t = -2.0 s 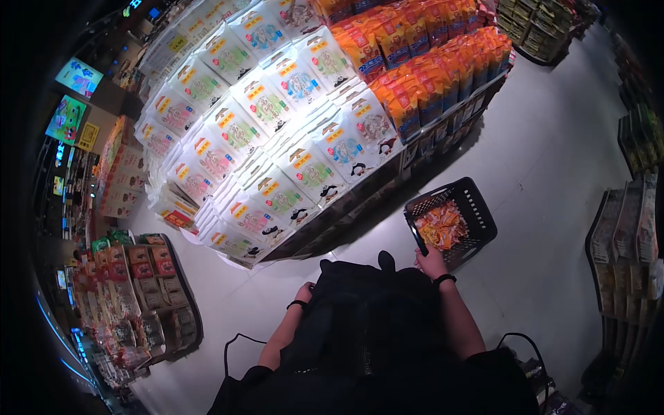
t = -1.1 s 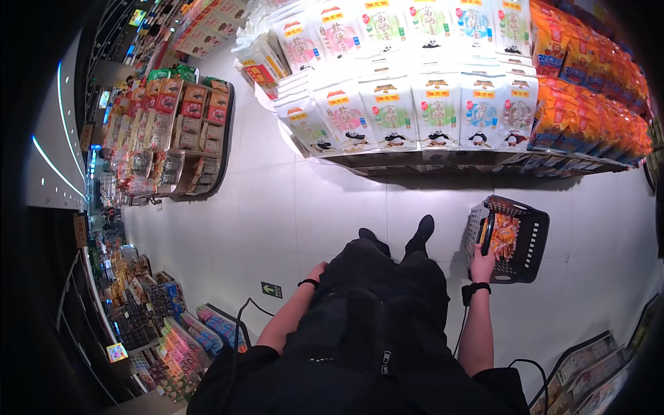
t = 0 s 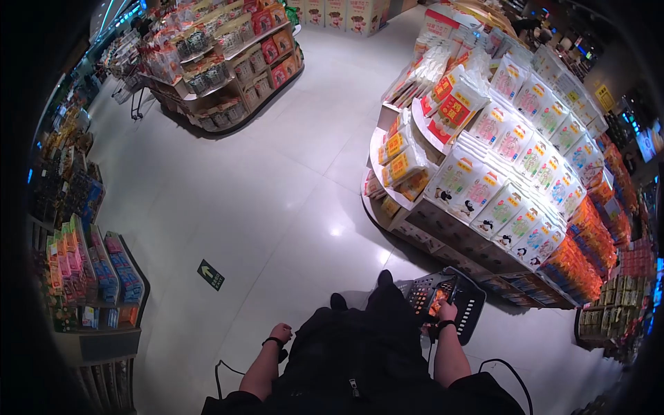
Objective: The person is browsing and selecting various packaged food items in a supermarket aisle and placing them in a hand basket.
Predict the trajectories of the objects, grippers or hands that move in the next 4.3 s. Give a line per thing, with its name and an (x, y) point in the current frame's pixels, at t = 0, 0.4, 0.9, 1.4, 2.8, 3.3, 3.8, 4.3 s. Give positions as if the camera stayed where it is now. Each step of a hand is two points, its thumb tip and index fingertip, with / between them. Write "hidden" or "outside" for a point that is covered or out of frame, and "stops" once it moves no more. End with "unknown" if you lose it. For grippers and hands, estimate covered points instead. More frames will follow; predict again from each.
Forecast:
black shopping basket with snacks: (446, 305) (417, 288) (395, 263) (383, 233) (364, 207) (388, 236) (429, 271) (483, 287)
left hand: (288, 330)/(290, 328) (277, 329)/(279, 328) (249, 263)/(254, 262) (250, 200)/(249, 203) (301, 137)/(301, 140) (311, 141)/(311, 144) (349, 179)/(350, 182) (432, 217)/(432, 220)
right hand: (441, 299)/(441, 299) (400, 285)/(402, 287) (384, 268)/(384, 273) (365, 242)/(365, 244) (328, 215)/(331, 221) (343, 242)/(346, 246) (395, 272)/(397, 273) (450, 300)/(453, 302)

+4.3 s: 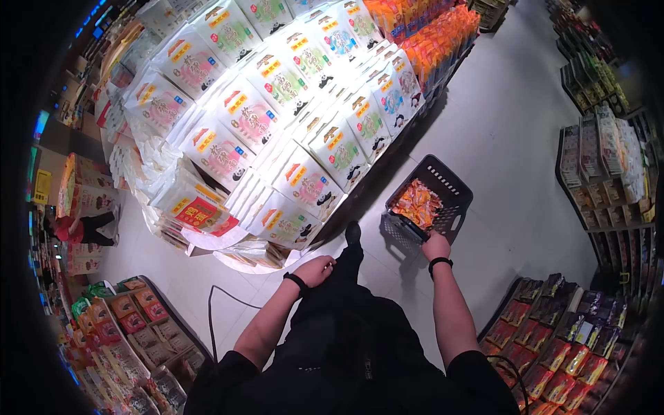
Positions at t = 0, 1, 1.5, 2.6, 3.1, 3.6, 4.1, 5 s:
black shopping basket with snacks: (427, 202) (460, 154) (462, 144) stops
white and green panda noodle pack: (366, 124) (365, 125) (373, 123) (393, 100) (390, 96) (393, 107) (394, 91) (388, 102)
left hand: (331, 268)/(334, 264) (359, 97)/(355, 88) (370, 90)/(366, 92) (372, 36)/(365, 37) (355, 43)/(357, 50) (347, 61)/(350, 65) (405, 47)/(393, 36) (375, 62)/(375, 63)
right hand: (428, 245)/(430, 237) (476, 158)/(473, 157) (470, 143)/(470, 142) (410, 90)/(399, 83) (409, 77)/(394, 78) (415, 87)/(397, 90) (418, 82)/(413, 74) (405, 96)/(403, 86)

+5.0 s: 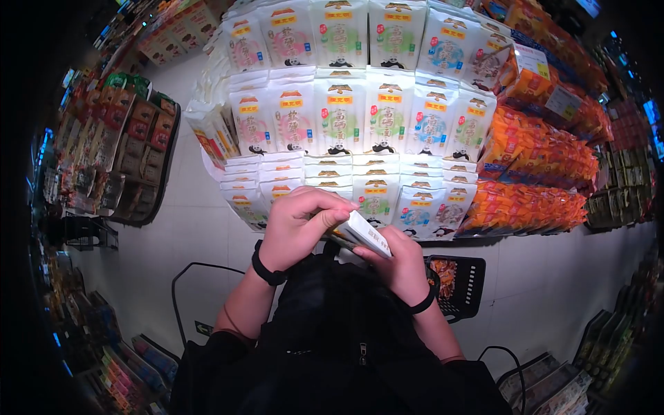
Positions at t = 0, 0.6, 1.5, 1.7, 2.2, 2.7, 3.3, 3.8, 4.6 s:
white and green panda noodle pack: (360, 234) (352, 237) (366, 246) (367, 250) (384, 208) (371, 217) (374, 209) stops
left hand: (343, 213)/(346, 212) (325, 209)/(330, 206) (345, 224)/(348, 215) (350, 229)/(351, 225) (292, 208)/(299, 213) (293, 219)/(298, 219) (326, 226)/(329, 226) (378, 233)/(380, 230) (383, 226)/(384, 220)
right hand: (359, 252)/(375, 241) (357, 256)/(370, 245) (373, 263)/(384, 248) (376, 259)/(383, 243) (384, 218)/(392, 205) (382, 221)/(390, 213) (374, 281)/(376, 280) (432, 259)/(430, 257) (426, 208)/(419, 205)

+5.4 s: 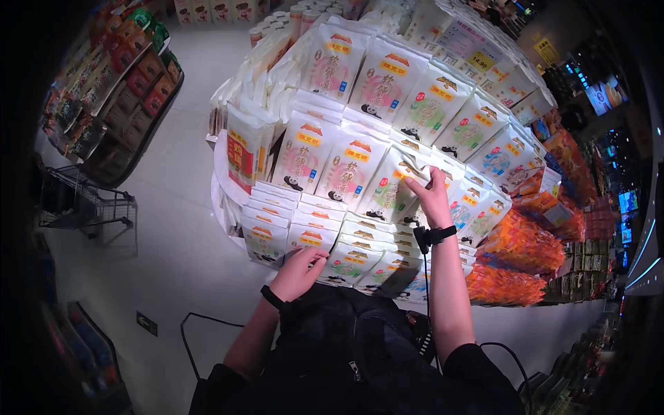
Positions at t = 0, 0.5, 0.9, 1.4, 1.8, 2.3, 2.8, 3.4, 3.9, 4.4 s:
white and green panda noodle pack: (393, 186) (411, 189) (465, 227) (451, 285) (462, 295) (469, 298) (477, 296) (469, 306) (434, 287) (438, 210)
left hand: (323, 262)/(325, 257) (329, 261)/(331, 255) (398, 263)/(399, 238) (462, 282)/(458, 265) (480, 261)/(473, 256) (483, 265)/(479, 264) (500, 288)/(490, 274) (482, 310)/(485, 302) (417, 286)/(425, 272) (333, 261)/(336, 259)
right hand: (409, 180)/(418, 169) (421, 192)/(427, 182) (486, 231)/(485, 217) (476, 282)/(470, 265) (482, 296)/(473, 278) (488, 307)/(480, 296) (483, 315)/(488, 302) (466, 314)/(477, 301) (448, 292)/(453, 279) (452, 216)/(458, 202)

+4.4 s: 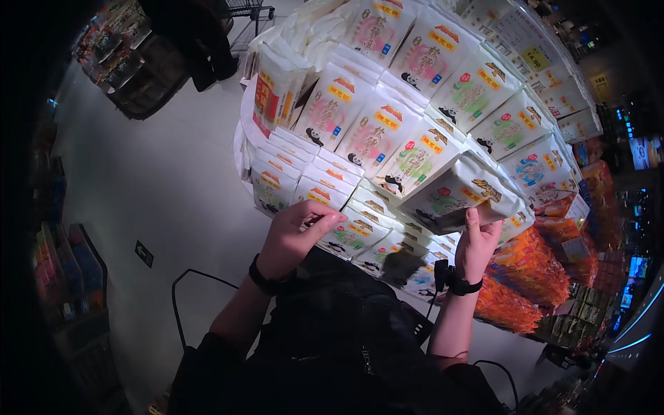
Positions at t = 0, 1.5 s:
white and green panda noodle pack: (459, 197) (420, 166)
left hand: (330, 220)/(335, 219) (386, 218)/(390, 199)
right hand: (472, 209)/(482, 196) (414, 219)/(413, 225)

